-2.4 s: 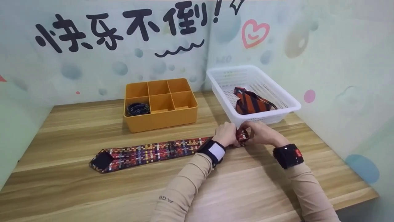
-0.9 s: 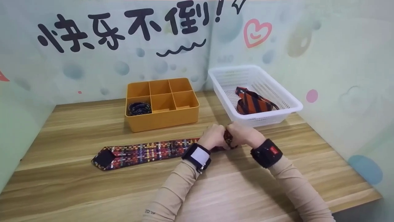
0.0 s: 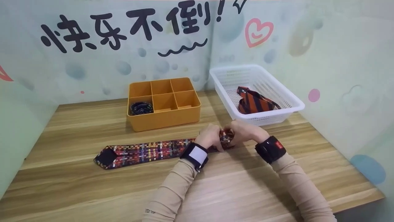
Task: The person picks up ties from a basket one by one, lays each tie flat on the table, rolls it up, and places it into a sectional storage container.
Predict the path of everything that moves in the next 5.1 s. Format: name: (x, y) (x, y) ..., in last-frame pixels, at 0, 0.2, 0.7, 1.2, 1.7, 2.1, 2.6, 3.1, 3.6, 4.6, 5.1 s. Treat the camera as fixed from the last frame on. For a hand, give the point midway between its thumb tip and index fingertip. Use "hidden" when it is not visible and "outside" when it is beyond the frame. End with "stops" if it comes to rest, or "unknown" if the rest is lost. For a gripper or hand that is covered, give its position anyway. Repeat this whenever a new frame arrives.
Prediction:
multicolored woven-pattern tie: (167, 149) (167, 149) (166, 149) (164, 150) (162, 150) (163, 150) (161, 149) (159, 149) (155, 147) stops
left hand: (220, 139) (220, 141) (221, 138) (217, 135) (209, 137) (212, 136) (204, 136) (206, 135) (204, 135) (196, 138) (199, 136)
right hand: (227, 137) (229, 135) (226, 137) (220, 133) (215, 136) (216, 135) (210, 135) (210, 136) (207, 136) (203, 137) (201, 136)

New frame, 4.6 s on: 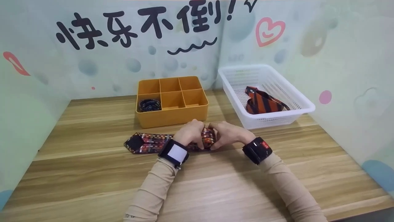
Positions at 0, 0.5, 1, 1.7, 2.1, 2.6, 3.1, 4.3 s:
multicolored woven-pattern tie: (163, 142) (163, 141) (162, 140) (205, 135) (209, 133) stops
left hand: (203, 137) (206, 135) (199, 133) (201, 131) (207, 130) (205, 130) (201, 130) (206, 128)
right hand: (209, 136) (208, 135) (206, 135) (210, 133) (210, 129) stops

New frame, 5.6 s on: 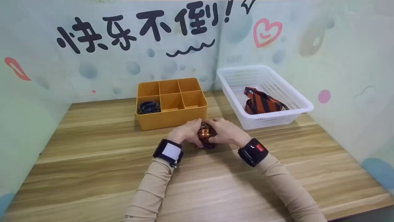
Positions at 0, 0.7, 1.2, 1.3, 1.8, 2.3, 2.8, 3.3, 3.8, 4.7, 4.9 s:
multicolored woven-pattern tie: (206, 134) (203, 130) (209, 134) (209, 134) (206, 133) (207, 136) (205, 142) (181, 82) (178, 96) (182, 102) (180, 100)
left hand: (202, 130) (196, 121) (206, 128) (204, 128) (205, 128) (208, 131) (208, 136) (185, 81) (178, 91) (180, 100) (182, 95)
right hand: (206, 126) (204, 126) (207, 127) (206, 127) (207, 124) (209, 124) (212, 118) (213, 116) (221, 106) (230, 98) (245, 86)

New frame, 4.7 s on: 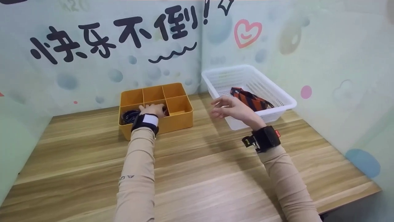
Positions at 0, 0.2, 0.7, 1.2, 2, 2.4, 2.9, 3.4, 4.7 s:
multicolored woven-pattern tie: (164, 109) (162, 106) (156, 113) stops
orange and navy striped tie: (252, 101) (252, 101) (243, 102) (242, 102) (215, 76) (208, 72) (206, 80) (194, 96) (194, 134)
left hand: (164, 106) (165, 101) (160, 113) (160, 115) (204, 100) (217, 100) (192, 108) (161, 126) (91, 149)
right hand: (213, 102) (228, 89) (250, 102) (248, 101) (207, 45) (204, 33) (224, 22) (249, 41) (281, 87)

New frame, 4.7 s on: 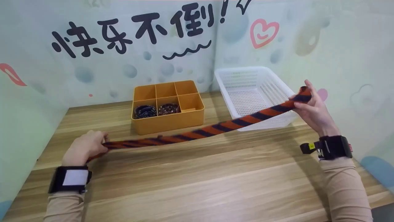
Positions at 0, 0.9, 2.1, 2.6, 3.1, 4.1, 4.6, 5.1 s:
orange and navy striped tie: (209, 131) (197, 151) (195, 151) (190, 151) (188, 151) (195, 151) stops
left hand: (106, 142) (97, 158) unknown
right hand: (298, 88) (286, 133) (287, 131) (286, 131) (290, 131) (290, 132) (288, 126) unknown

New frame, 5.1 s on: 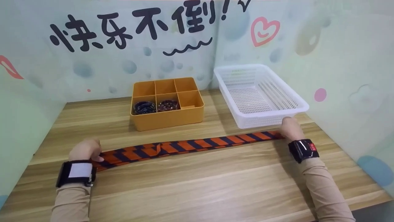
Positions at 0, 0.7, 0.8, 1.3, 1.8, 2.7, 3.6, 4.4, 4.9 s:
orange and navy striped tie: (192, 146) (193, 146) (192, 146) (192, 146) (189, 146) (185, 146) (184, 146) (181, 146) (180, 146)

